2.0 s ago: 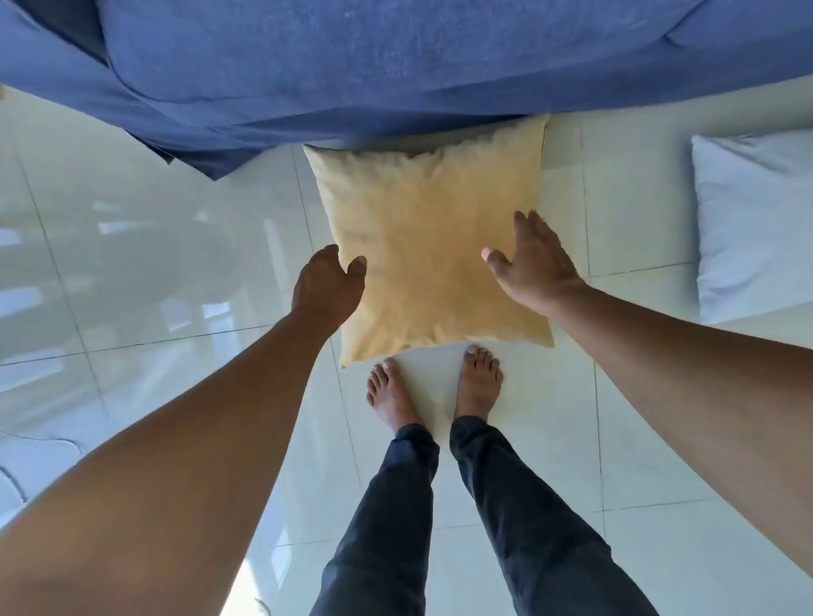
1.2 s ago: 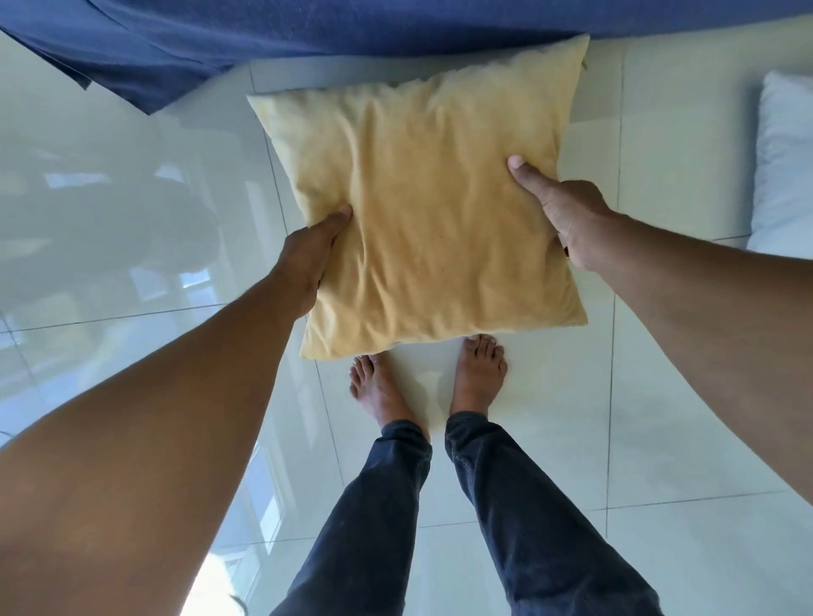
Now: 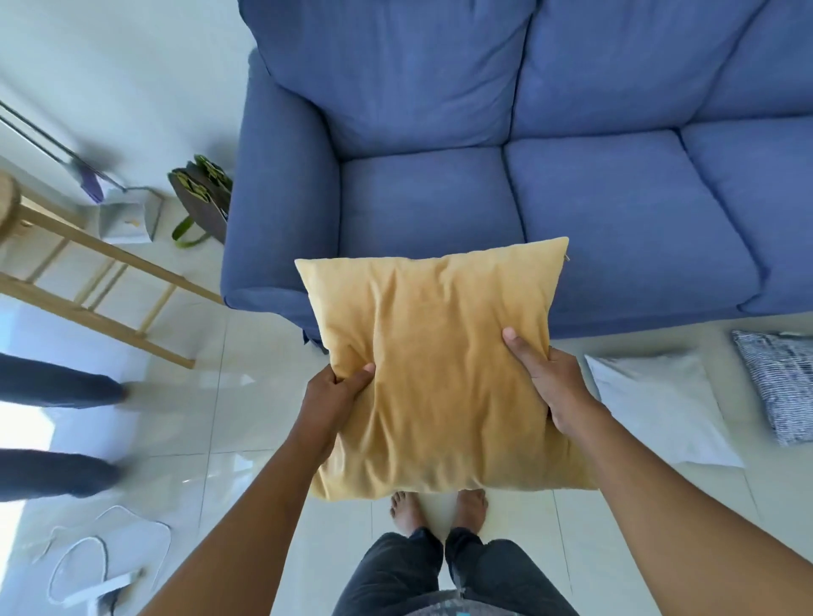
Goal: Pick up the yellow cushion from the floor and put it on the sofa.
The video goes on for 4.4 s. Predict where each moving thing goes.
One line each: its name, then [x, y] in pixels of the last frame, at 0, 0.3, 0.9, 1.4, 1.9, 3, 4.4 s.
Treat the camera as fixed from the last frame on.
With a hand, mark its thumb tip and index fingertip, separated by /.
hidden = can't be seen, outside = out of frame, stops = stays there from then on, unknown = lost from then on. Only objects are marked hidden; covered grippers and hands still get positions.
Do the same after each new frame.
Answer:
yellow cushion: [441, 372] [448, 315] [425, 205] [420, 165] [422, 140] [421, 162] [404, 145]
left hand: [374, 364]/[369, 365] [381, 317]/[375, 309] [338, 154]/[336, 152] [359, 88]/[350, 91] [368, 79]/[349, 74] [343, 53]/[337, 48] [481, 83]/[474, 72]
right hand: [507, 330]/[509, 347] [530, 265]/[523, 280] [470, 84]/[479, 112] [458, 66]/[470, 80] [447, 70]/[463, 71] [470, 44]/[478, 48] [543, 108]/[582, 109]

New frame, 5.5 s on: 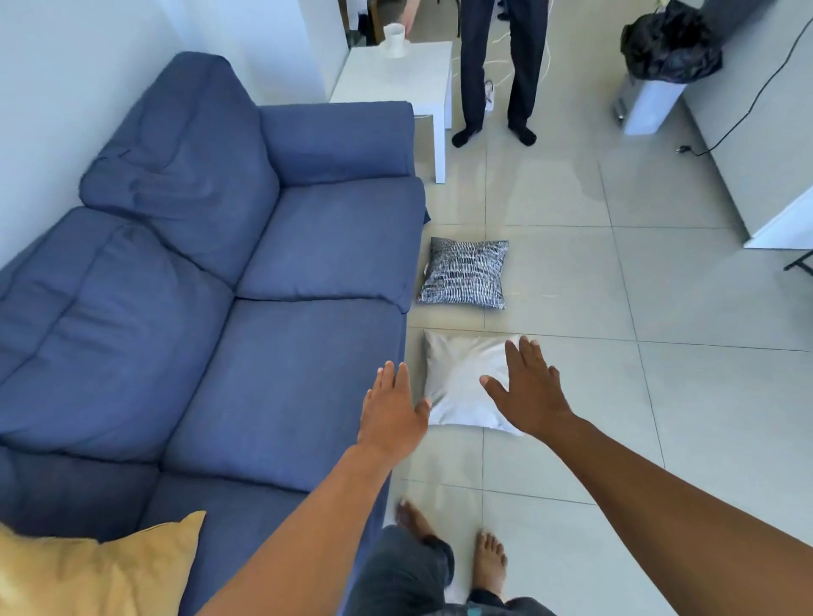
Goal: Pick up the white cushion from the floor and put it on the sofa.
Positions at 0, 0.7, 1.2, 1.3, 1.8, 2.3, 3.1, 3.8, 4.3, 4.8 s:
white cushion: [470, 381] [470, 381] [470, 381] [470, 381] [469, 381] [479, 365] [428, 294] [289, 326] [218, 357] [207, 375]
left hand: [425, 392]/[398, 358] [445, 317]/[431, 300] [451, 341]/[440, 338] [451, 348]/[440, 346] [450, 353]/[437, 364] [454, 337]/[454, 337] [372, 264]/[370, 262] [203, 327]/[196, 332] [153, 356]/[146, 367] [161, 371]/[150, 390]
right hand: [486, 373]/[512, 342] [490, 318]/[511, 304] [489, 345]/[506, 337] [488, 351]/[505, 342] [487, 354]/[505, 365] [500, 330]/[508, 344] [448, 220]/[458, 239] [255, 250]/[268, 258] [190, 278]/[187, 277] [191, 307]/[205, 308]

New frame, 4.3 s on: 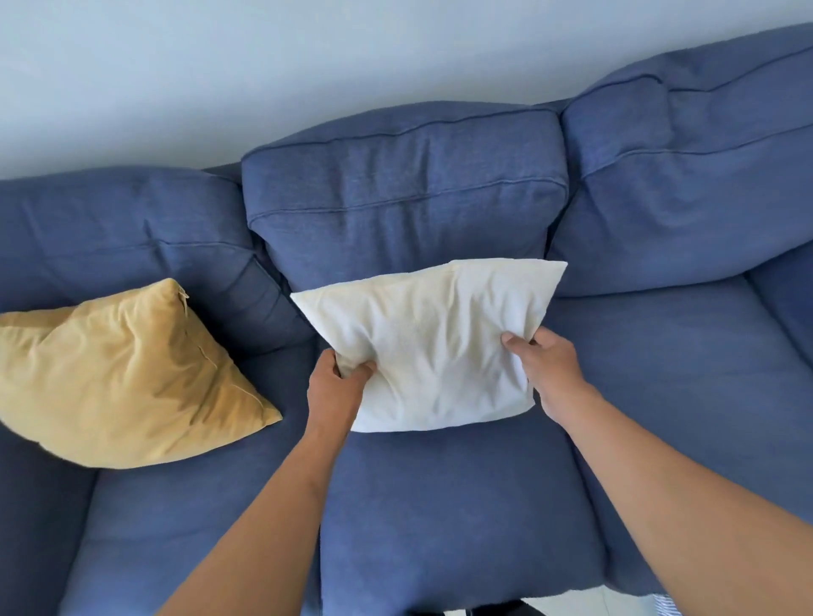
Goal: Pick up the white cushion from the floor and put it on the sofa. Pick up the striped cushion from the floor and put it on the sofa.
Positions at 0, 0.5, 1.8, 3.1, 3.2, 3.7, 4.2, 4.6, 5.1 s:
white cushion: [436, 345] [421, 318] [415, 324] stops
black and white striped cushion: [666, 606] [666, 606] [666, 606] [666, 606] [666, 606] [710, 612] outside outside outside
left hand: [373, 365]/[360, 358] [377, 342]/[358, 332] outside outside/[783, 576] [789, 596]/[758, 559] [774, 612]/[740, 578] outside outside outside
right hand: [505, 337]/[505, 331] [472, 323]/[481, 328] outside outside outside outside outside outside outside

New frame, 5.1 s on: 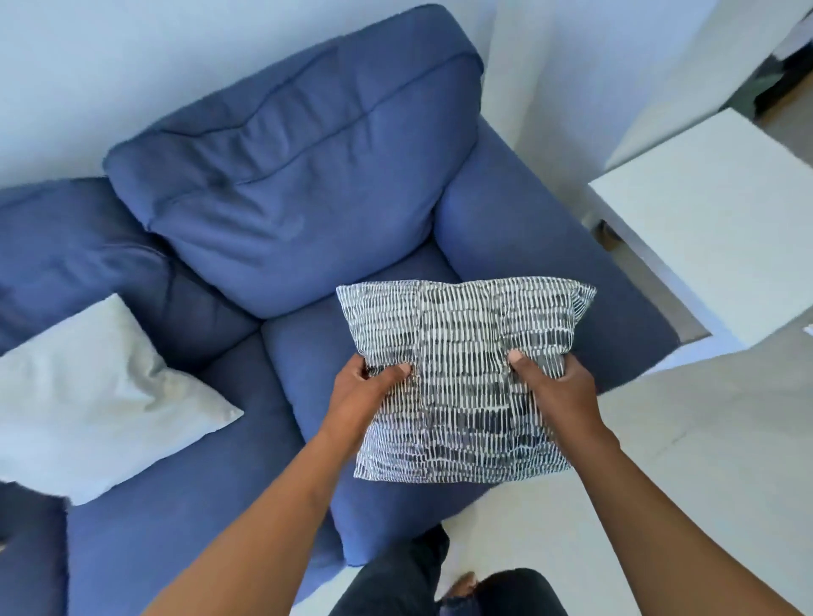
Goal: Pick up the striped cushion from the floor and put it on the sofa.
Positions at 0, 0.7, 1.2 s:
black and white striped cushion: [462, 378] [349, 255] [350, 255]
left hand: [402, 367]/[389, 354] [310, 281]/[287, 278] [304, 270]/[297, 283]
right hand: [508, 345]/[520, 343] [385, 237]/[410, 222] [381, 221]/[403, 223]

